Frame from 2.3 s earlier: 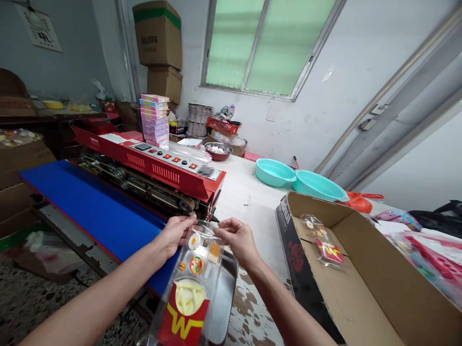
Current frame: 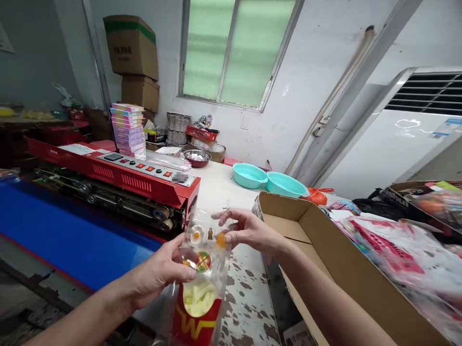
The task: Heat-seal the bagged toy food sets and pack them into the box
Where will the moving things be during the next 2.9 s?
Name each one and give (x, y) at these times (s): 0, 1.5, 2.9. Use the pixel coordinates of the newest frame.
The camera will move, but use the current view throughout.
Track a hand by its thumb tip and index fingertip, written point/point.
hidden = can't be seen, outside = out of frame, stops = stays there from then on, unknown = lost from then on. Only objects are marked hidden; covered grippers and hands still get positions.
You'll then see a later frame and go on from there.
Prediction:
bagged toy food set with red fries carton: (201, 281) (192, 294) (173, 301)
left hand: (196, 276)/(203, 236) (167, 260)/(179, 243) (176, 236)/(174, 239)
right hand: (229, 237)/(225, 225) (201, 235)/(206, 241) (193, 237)/(203, 239)

